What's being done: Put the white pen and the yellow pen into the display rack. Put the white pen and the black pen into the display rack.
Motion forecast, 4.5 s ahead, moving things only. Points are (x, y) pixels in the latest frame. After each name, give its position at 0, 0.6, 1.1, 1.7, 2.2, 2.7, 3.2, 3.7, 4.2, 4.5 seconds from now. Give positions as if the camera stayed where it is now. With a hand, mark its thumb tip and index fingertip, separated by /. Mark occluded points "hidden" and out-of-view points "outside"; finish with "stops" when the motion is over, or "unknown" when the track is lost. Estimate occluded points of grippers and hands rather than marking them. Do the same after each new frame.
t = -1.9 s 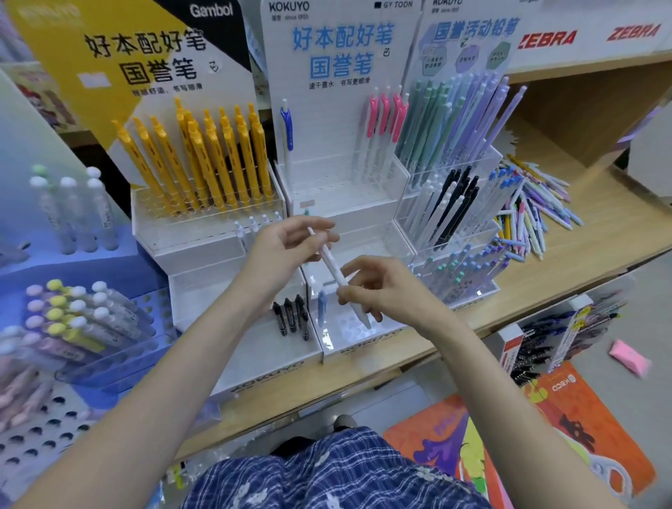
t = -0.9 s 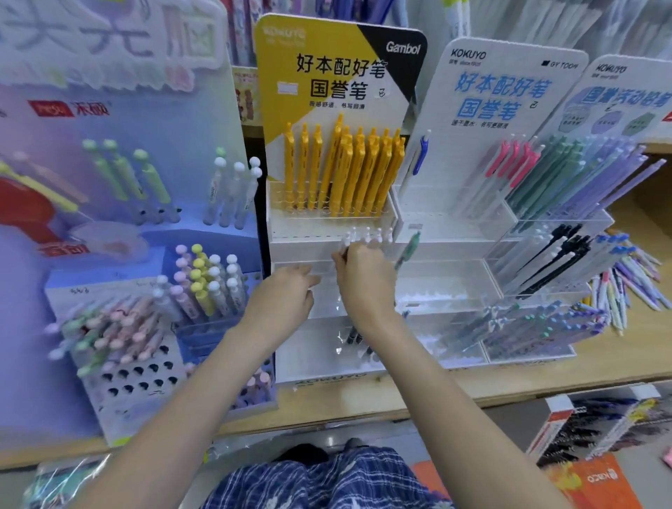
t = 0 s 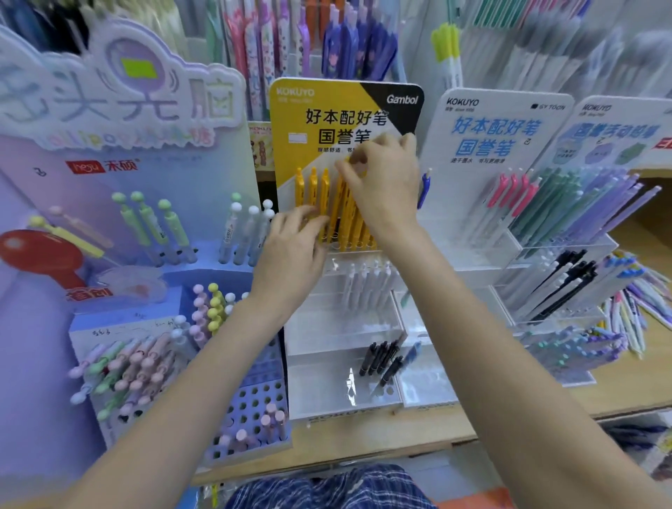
yellow pen: (338, 199) (351, 205) hidden hidden hidden hidden hidden hidden hidden hidden
pile of assorted pens: (635, 304) (635, 304) (635, 304) (635, 304) (585, 286) (591, 299) (580, 297) (583, 294) (615, 284) (612, 285)
white pen with blue clip: hidden hidden hidden (642, 338) (642, 338) (642, 338) (642, 338) (642, 338) (642, 338) (659, 339)
black pen: hidden hidden hidden hidden (631, 316) (631, 316) (631, 316) (631, 316) (644, 330) (651, 338)
left hand: (312, 240)/(321, 219) (318, 239)/(332, 221) (644, 342)/(641, 339) (616, 317)/(611, 314) (571, 269)/(559, 257) (562, 242)/(549, 234) (559, 248)/(544, 241) (583, 263)/(560, 256) (636, 336)/(606, 306) (629, 336)/(601, 305)
right hand: (342, 152)/(353, 154) (387, 157)/(389, 157) outside (650, 335)/(647, 320) (590, 236)/(578, 226) (596, 254)/(579, 245) (587, 251)/(566, 247) (594, 241)/(576, 235) (661, 341)/(639, 316) (665, 324)/(655, 321)

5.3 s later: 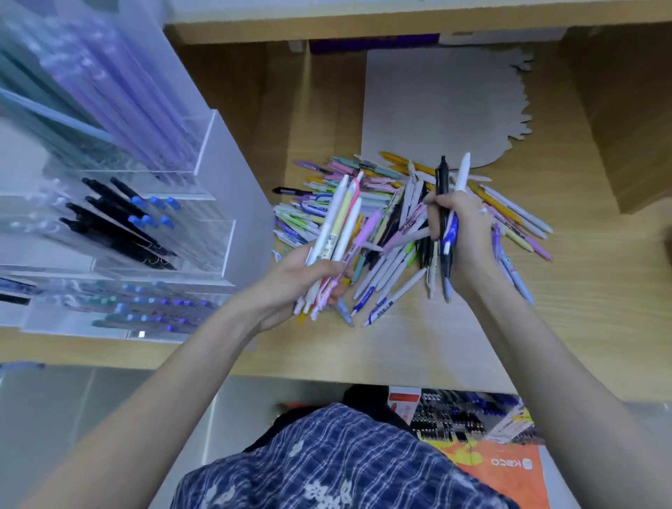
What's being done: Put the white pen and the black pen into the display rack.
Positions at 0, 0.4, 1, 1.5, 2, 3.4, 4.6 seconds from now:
translucent pink pen: (355, 250) (186, 269) outside outside outside (35, 226) outside
white pen with pink clip: (328, 226) (112, 253) outside outside outside outside outside
white pen: (346, 233) (146, 264) outside outside outside outside outside
pale yellow pen: (338, 226) (126, 259) outside outside outside hidden outside
white pen with blue clip: (456, 210) (232, 212) outside outside outside (26, 187) outside
black pen: (442, 205) (276, 284) outside outside outside (51, 188) outside
left hand: (349, 270)/(349, 271) (152, 316)/(170, 295) outside outside outside outside outside
right hand: (434, 197)/(432, 209) (210, 235)/(218, 242) outside outside outside (22, 198)/(20, 217) outside

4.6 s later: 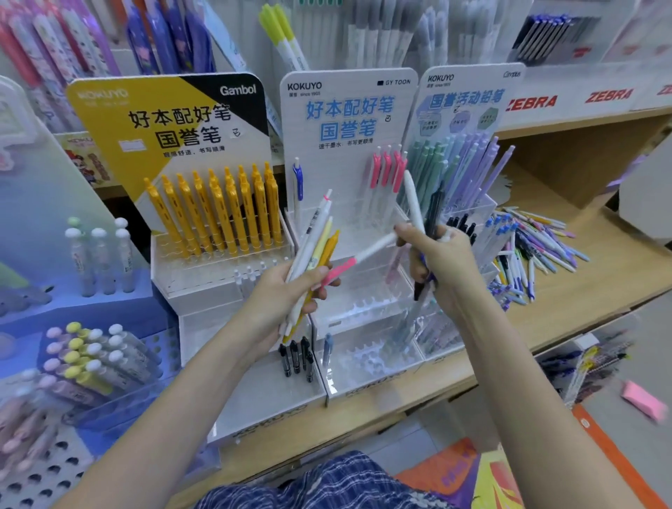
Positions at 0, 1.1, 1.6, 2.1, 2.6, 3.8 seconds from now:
white pen with pink clip: (359, 258) (418, 168) (407, 172) (389, 179) (396, 179) hidden
white pen with pink clip: (312, 236) (300, 185) (305, 194) (312, 190) (312, 194) (375, 180)
white pen: (315, 247) (311, 186) (318, 194) (325, 191) (322, 197) (326, 213)
yellow pen: (317, 275) (314, 209) (321, 213) (327, 214) (327, 227) hidden
pale yellow pen: (318, 252) hidden hidden hidden (325, 207) hidden
white pen with blue clip: (417, 220) (454, 144) (423, 151) (394, 164) (413, 162) (397, 138)
black pen: (429, 231) (470, 146) (435, 150) (402, 162) (428, 158) (414, 132)
left hand: (327, 269)/(334, 262) (326, 215)/(323, 212) (332, 221)/(328, 217) (338, 221)/(333, 212) (333, 230)/(340, 225) (314, 232)/(309, 218)
right hand: (395, 227)/(399, 243) (424, 153)/(436, 163) (402, 161)/(415, 175) (385, 172)/(393, 185) (395, 168)/(407, 180) (389, 148)/(401, 159)

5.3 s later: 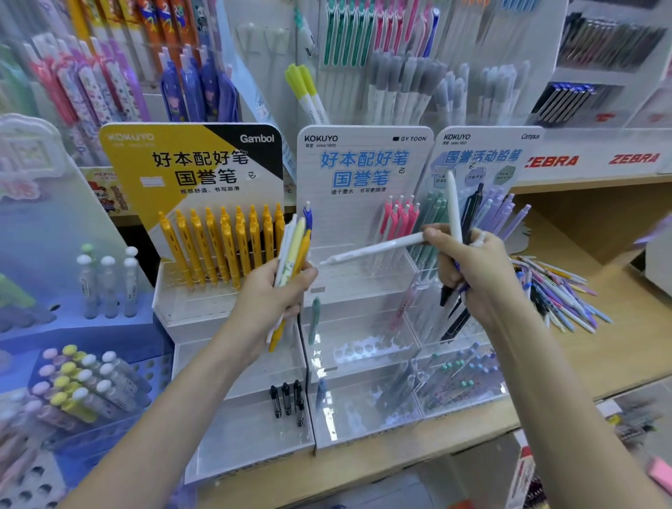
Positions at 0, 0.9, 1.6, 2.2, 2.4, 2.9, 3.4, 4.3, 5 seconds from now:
white pen: (376, 249) (264, 304) (219, 334) stops
yellow pen: (296, 273) (197, 277) (187, 281) (184, 282) (199, 301) (229, 258) (209, 238) (217, 245) (200, 269)
pale yellow pen: (291, 255) (182, 273) (159, 282) (147, 284) (156, 299) (142, 272) hidden hidden (143, 277)
white pen: (285, 250) (178, 268) (162, 277) (151, 277) (164, 291) (148, 270) (164, 269) (163, 269) (157, 267)
white pen with blue clip: (456, 226) (296, 274) (228, 304) (241, 297) (213, 268) (288, 229) (217, 176) (203, 199) (178, 224)
black pen: (465, 233) (314, 272) (240, 304) (259, 298) (231, 276) (301, 232) (232, 164) (211, 184) (200, 217)
left hand: (316, 269)/(314, 270) (192, 287)/(185, 298) (173, 294)/(149, 315) (165, 299)/(163, 304) (183, 319)/(187, 317) (158, 287)/(166, 292) (160, 283)/(162, 292) (161, 282)/(162, 291) (178, 288)/(188, 290)
right hand: (429, 232)/(424, 237) (276, 291)/(281, 296) (224, 315)/(236, 325) (214, 304)/(224, 307) (190, 282)/(198, 290) (256, 228)/(262, 229) (207, 201)/(204, 195) (201, 224)/(202, 213) (160, 247)/(169, 243)

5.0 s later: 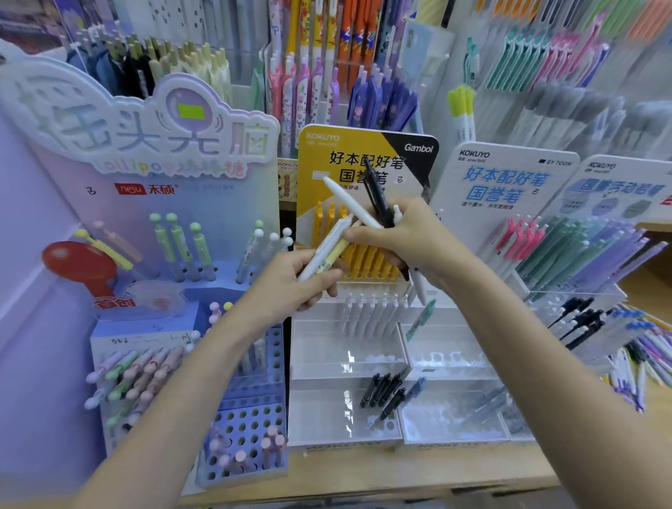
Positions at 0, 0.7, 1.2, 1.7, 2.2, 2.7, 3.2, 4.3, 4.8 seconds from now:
pale yellow pen: (335, 253) (425, 317) (536, 353) (514, 372) (462, 403) (457, 398) stops
white pen: (324, 248) (381, 239) (447, 283) (438, 280) (437, 280) (436, 301) (466, 317) (342, 314) (336, 318)
white pen with blue clip: (362, 213) (416, 270) (589, 325) (547, 355) (484, 386) (537, 364) (545, 317) (363, 272) (340, 284)
black pen: (382, 210) (427, 263) (605, 325) (558, 359) (487, 387) (546, 372) (552, 327) (370, 263) (342, 274)
left hand: (339, 268)/(346, 271) (395, 255)/(393, 275) (447, 291)/(437, 300) (436, 287)/(423, 290) (436, 287)/(426, 288) (436, 308)/(432, 319) (419, 317)/(432, 311) (307, 346)/(313, 338) (308, 355)/(309, 352)
right hand: (342, 231)/(352, 228) (392, 293)/(404, 282) (551, 332)/(564, 339) (523, 360)/(545, 381) (472, 393)/(483, 401) (507, 356)/(506, 360) (514, 312)/(509, 315) (359, 280)/(365, 283) (350, 289)/(355, 292)

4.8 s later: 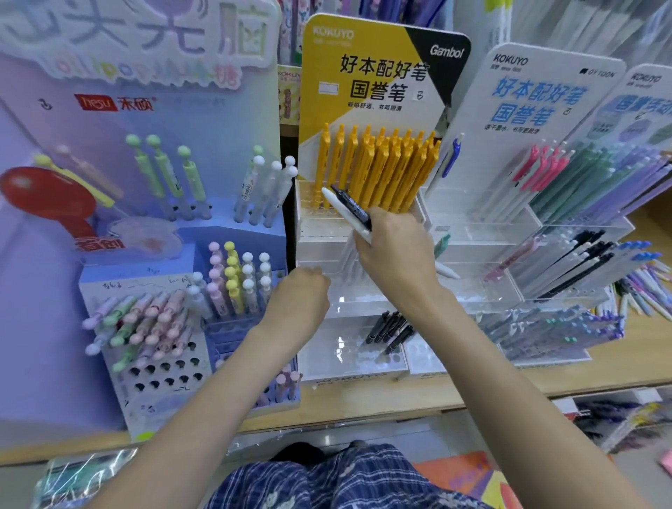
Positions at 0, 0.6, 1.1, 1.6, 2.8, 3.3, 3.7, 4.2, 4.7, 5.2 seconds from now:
white pen with blue clip: (352, 218) (342, 227) (448, 220) (423, 275) (469, 163) (455, 167) stops
black pen: (353, 208) (338, 215) (462, 221) (439, 276) (501, 119) (460, 145) (477, 182) (471, 217) (466, 283) (405, 329)
left hand: (315, 295)/(315, 293) (326, 280)/(320, 279) (345, 255)/(342, 252) (377, 228)/(378, 224) (421, 218)/(427, 206) (417, 217)/(422, 205) (431, 202)/(429, 186) (443, 195)/(457, 180) (432, 249)/(446, 228) (344, 298)/(360, 284)
right hand: (362, 224)/(367, 228) (345, 236)/(348, 229) (430, 233)/(433, 236) (417, 249)/(407, 277) (497, 124)/(492, 137) (459, 153)/(464, 153) (452, 200)/(470, 205) (480, 203)/(462, 220) (458, 261)/(463, 258) (394, 332)/(394, 331)

